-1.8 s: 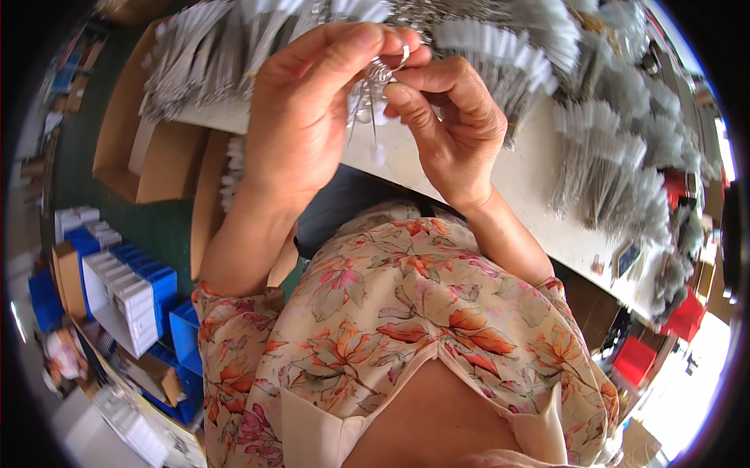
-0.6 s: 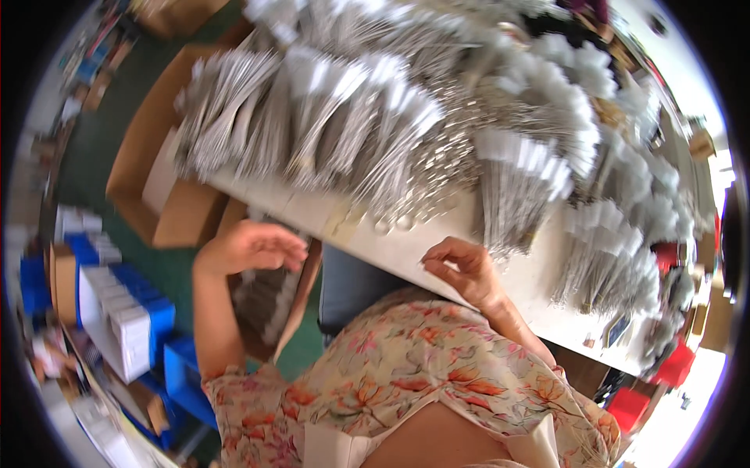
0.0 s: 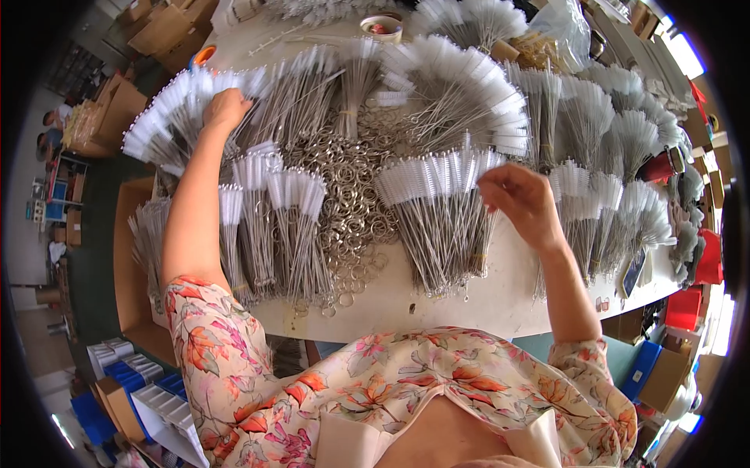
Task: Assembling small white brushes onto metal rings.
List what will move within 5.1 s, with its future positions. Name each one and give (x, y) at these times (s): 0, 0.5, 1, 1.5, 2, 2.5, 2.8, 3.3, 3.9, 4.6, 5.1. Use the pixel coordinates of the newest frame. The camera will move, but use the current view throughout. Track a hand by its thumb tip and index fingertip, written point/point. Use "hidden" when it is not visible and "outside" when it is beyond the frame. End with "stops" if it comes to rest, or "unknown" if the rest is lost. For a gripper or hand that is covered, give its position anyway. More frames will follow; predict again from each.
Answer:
bunch of long white brushes: hidden (300, 56) (253, 33) (273, 179) (282, 229) (295, 244) (302, 244) (456, 144) (525, 252) (564, 279) (418, 270)
left hand: (248, 103)/(239, 104) (298, 81)/(291, 80) (259, 58)/(262, 57) (259, 206)/(275, 200) (289, 276)/(307, 276) (304, 292)/(321, 295) (310, 294)/(326, 297) (465, 228)/(470, 219) (441, 318)/(451, 310) (371, 284)/(373, 280) (358, 272)/(363, 270)
right hand: (488, 187)/(482, 182) (426, 71)/(429, 67) (587, 35)/(579, 37) (597, 107)/(601, 107) (511, 90)/(521, 81) (510, 91)/(520, 87) (533, 76)/(539, 72) (450, 221)/(433, 211) (499, 291)/(501, 295) (484, 307)/(486, 302) (417, 296)/(411, 289)

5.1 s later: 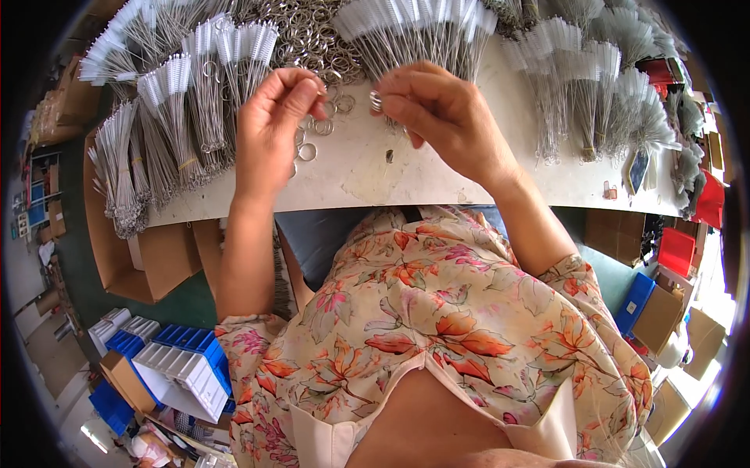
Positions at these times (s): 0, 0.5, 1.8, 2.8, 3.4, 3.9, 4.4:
bunch of long white brushes: (393, 105) (497, 108) (448, 152) (443, 156) stops
metal ring: (321, 91) (331, 123) (362, 188) stops
bunch of small white brushes: hidden hidden hidden outside (553, 67) (653, 91) (661, 83)
left hand: (311, 83)/(319, 87) (312, 126)/(314, 101) (260, 85)/(243, 86) (110, 115)/(105, 129) (146, 151)/(147, 156) (135, 154)/(135, 157) (123, 120)/(130, 109)
right hand: (389, 107)/(382, 105) (369, 159)/(354, 147) (384, 191)/(380, 186) (550, 1)/outside (557, 71)/(557, 69) (663, 98)/(654, 97) (661, 84)/(663, 87)

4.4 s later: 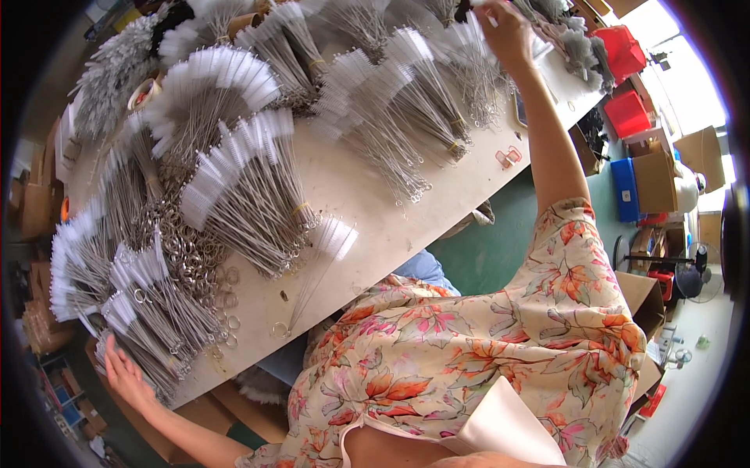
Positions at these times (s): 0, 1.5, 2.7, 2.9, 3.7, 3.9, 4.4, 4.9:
bunch of long white brushes: (325, 263) (285, 306) (282, 312) (309, 300) (280, 303) (283, 298) (272, 311) (220, 391)
metal ring: (280, 330) (278, 304) (272, 313) (265, 301) (240, 304) (248, 301) (237, 309) (184, 364)
bunch of small white brushes: (478, 9) (259, 336) (274, 338) (241, 331) (233, 347) (233, 335) (230, 356) (213, 444)
left hand: (111, 350)/(110, 338) (269, 364)/(246, 335) (238, 351)/(236, 338) (239, 347)/(216, 332) (203, 342)/(211, 331) (218, 341)/(222, 328) (212, 353)/(217, 342) (173, 440)/(176, 423)
right hand: (478, 10)/(483, 10) (257, 341)/(265, 340) (275, 340)/(277, 336) (243, 337)/(251, 335) (240, 347)/(238, 339) (240, 337)/(239, 329) (240, 361)/(241, 353) (261, 321)/(259, 313)

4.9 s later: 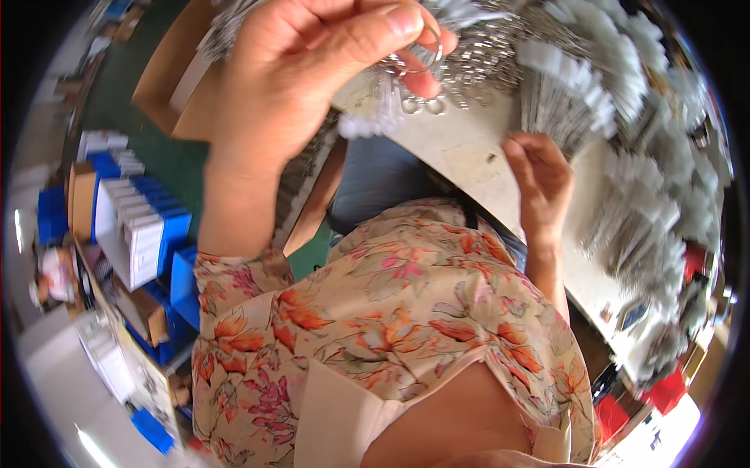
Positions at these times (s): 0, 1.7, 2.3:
left hand: (399, 14)/(427, 28) outside outside
right hand: (505, 147)/(507, 142) (609, 48)/(604, 43) (570, 15)/(572, 16)

